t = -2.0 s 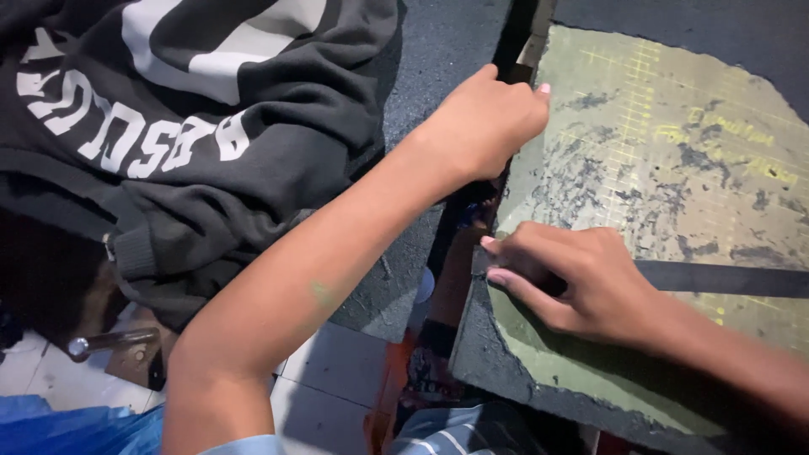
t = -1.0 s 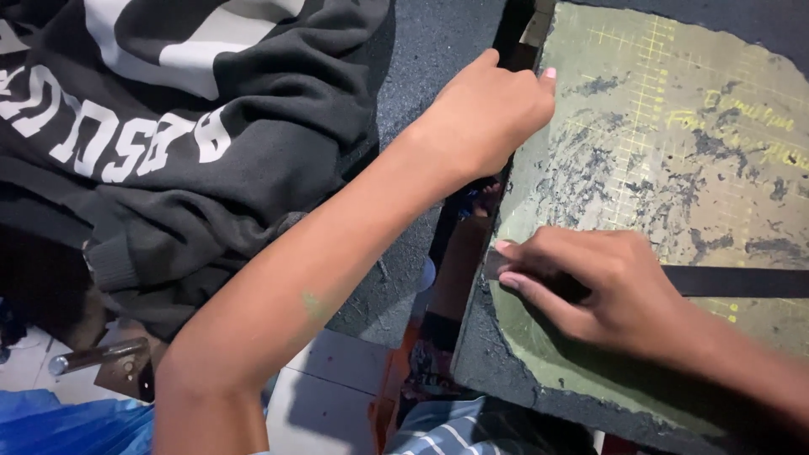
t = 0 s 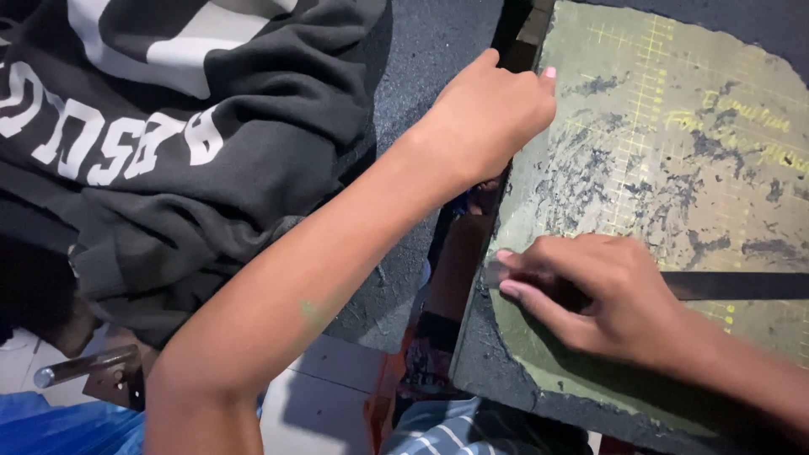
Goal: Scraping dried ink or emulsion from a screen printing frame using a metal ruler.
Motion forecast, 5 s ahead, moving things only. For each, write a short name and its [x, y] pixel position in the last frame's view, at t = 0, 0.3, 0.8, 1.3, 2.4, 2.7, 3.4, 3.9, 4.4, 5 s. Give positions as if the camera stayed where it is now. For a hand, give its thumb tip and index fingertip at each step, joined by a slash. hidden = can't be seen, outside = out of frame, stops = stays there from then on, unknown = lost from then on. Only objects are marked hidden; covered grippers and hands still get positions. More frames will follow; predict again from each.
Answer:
metal ruler: [695, 286] [691, 279] [690, 276] [696, 265] [773, 266] [777, 281] [777, 224] [786, 196] [761, 218] [760, 215]
left hand: [482, 125]/[553, 72] [480, 122]/[550, 74] [481, 125]/[552, 73] [482, 122]/[552, 71] [486, 127]/[553, 72] [490, 134]/[557, 71] [483, 136]/[553, 73] [492, 147]/[560, 71] [489, 139]/[558, 74] [485, 137]/[555, 75]
right hand: [503, 289]/[517, 279] [502, 292]/[513, 281] [503, 294]/[511, 280] [505, 311]/[504, 299] [552, 277]/[585, 311] [526, 309]/[569, 350] [522, 262]/[550, 256] [517, 262]/[531, 242] [512, 270]/[522, 255] [513, 265]/[521, 253]

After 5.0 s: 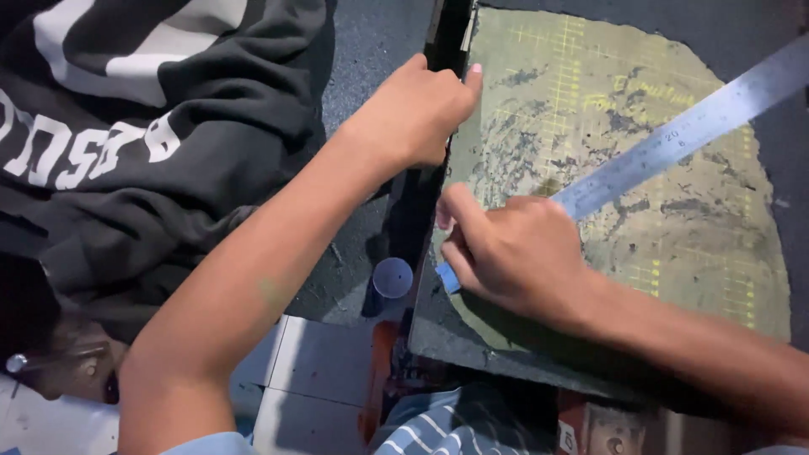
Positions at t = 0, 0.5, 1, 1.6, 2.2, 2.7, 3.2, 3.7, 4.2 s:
metal ruler: [638, 162] [646, 194] [651, 192] [773, 252] [787, 209] [610, 155] [639, 142] [612, 180] [594, 195]
left hand: [428, 128]/[483, 70] [429, 131]/[481, 70] [433, 135]/[482, 69] [439, 150]/[500, 57] outside/[804, 108] [704, 104]/[683, 113] [698, 173]/[735, 150] [531, 284]/[536, 250] [539, 257]/[552, 238]
right hand: [453, 233]/[457, 219] [452, 231]/[463, 216] [456, 244]/[463, 236] [588, 336]/[584, 288] [606, 321]/[609, 329] [534, 289]/[592, 249] [495, 302]/[500, 305] [486, 300]/[499, 291] [484, 278]/[479, 268]

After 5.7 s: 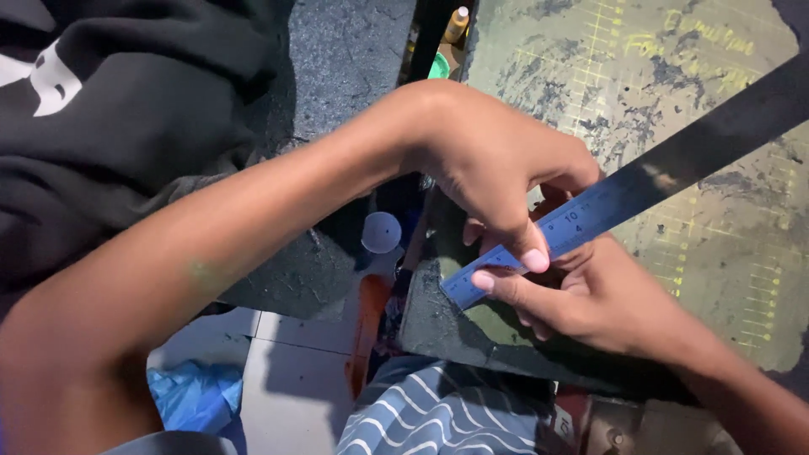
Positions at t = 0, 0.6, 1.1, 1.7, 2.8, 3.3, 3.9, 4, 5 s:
metal ruler: [638, 181] [663, 191] [638, 213] [636, 215] [623, 223] [641, 208] [627, 218] [629, 225] [623, 223]
left hand: [538, 268]/[558, 250] [583, 264]/[611, 259] [537, 282]/[550, 268] [531, 291]/[540, 278] [519, 311]/[491, 294] [552, 290]/[558, 285] [484, 308]/[539, 279] [485, 310]/[550, 276] [504, 306]/[498, 296]
right hand: [481, 282]/[507, 301] [490, 274]/[489, 273] [477, 282]/[478, 291] [467, 291]/[471, 295] [466, 307]/[459, 299] [487, 305]/[469, 297] [484, 321]/[493, 324] [483, 318]/[471, 308] [506, 326]/[508, 333]

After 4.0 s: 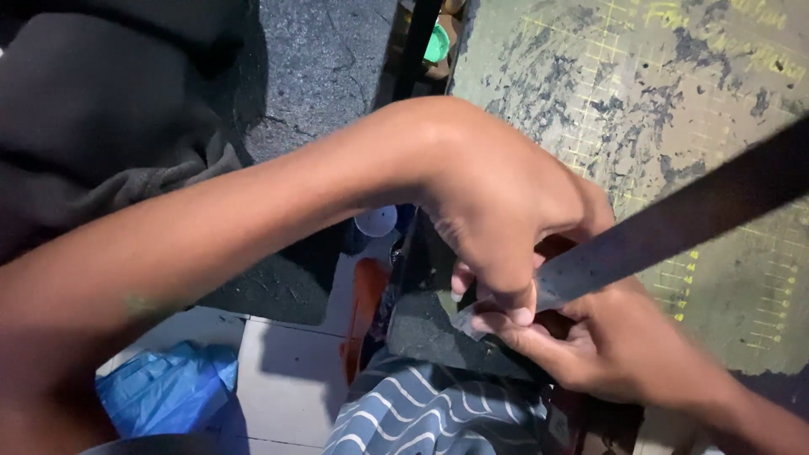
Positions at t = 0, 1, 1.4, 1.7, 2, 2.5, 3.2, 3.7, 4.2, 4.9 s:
metal ruler: [657, 231] [647, 226] [653, 220] [644, 238] [658, 240] [778, 72] [713, 375] [716, 379] [718, 380] [699, 370]
left hand: [490, 326]/[562, 285] [510, 318]/[504, 308] [560, 315]/[555, 309] [515, 309]/[547, 299] [504, 343]/[506, 337] [714, 215]/[798, 125] [481, 351]/[505, 337] [438, 277]/[465, 306] [468, 272]/[455, 306] [449, 306]/[484, 304]
right hand: [485, 329]/[472, 314] [510, 333]/[512, 339] [491, 322]/[470, 307] [496, 334]/[473, 318] [489, 342]/[474, 325] outside [681, 359]/[653, 306] [683, 335]/[652, 307] [685, 338]/[660, 306] [675, 341]/[648, 299]

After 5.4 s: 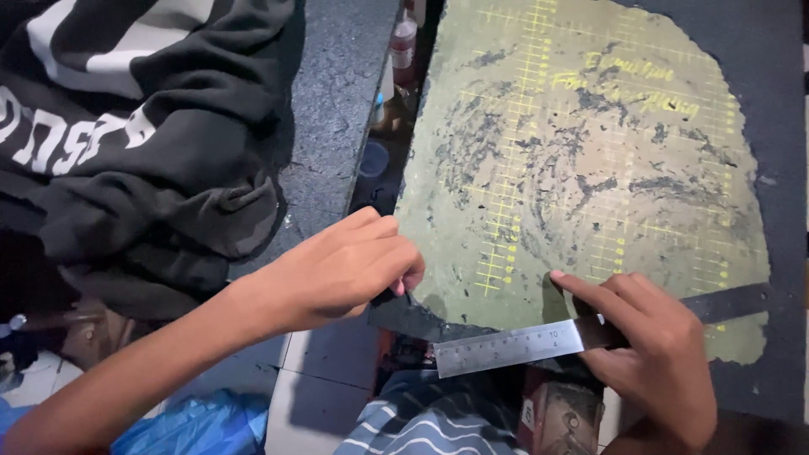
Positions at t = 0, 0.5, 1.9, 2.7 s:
left hand: [341, 270]/[399, 282] [397, 277]/[409, 265] [407, 280]/[389, 270] [414, 262]/[407, 295]

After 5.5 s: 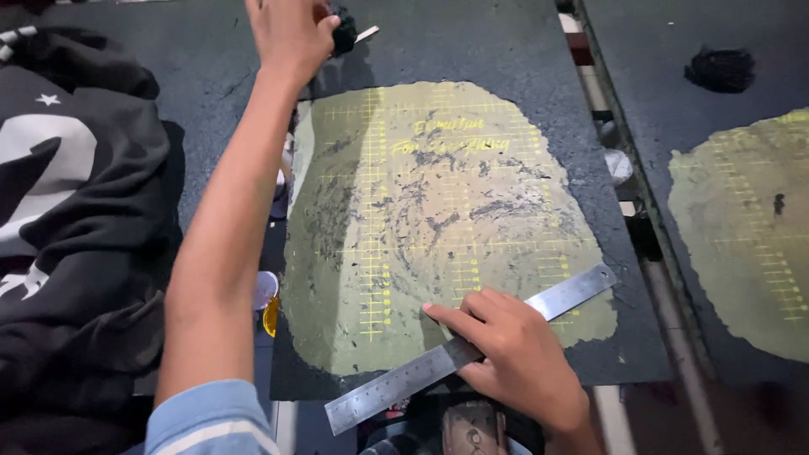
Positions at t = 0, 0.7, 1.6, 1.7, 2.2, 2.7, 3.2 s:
metal ruler: [478, 344] [478, 345] [509, 366] [513, 373] [626, 113] [653, 125] [643, 152]
right hand: [480, 348]/[430, 310] [466, 357]/[436, 314] [479, 448]/[415, 344] [462, 450]/[409, 338] [538, 95]/[562, 108] [579, 127]/[590, 129] [562, 131]/[594, 148]

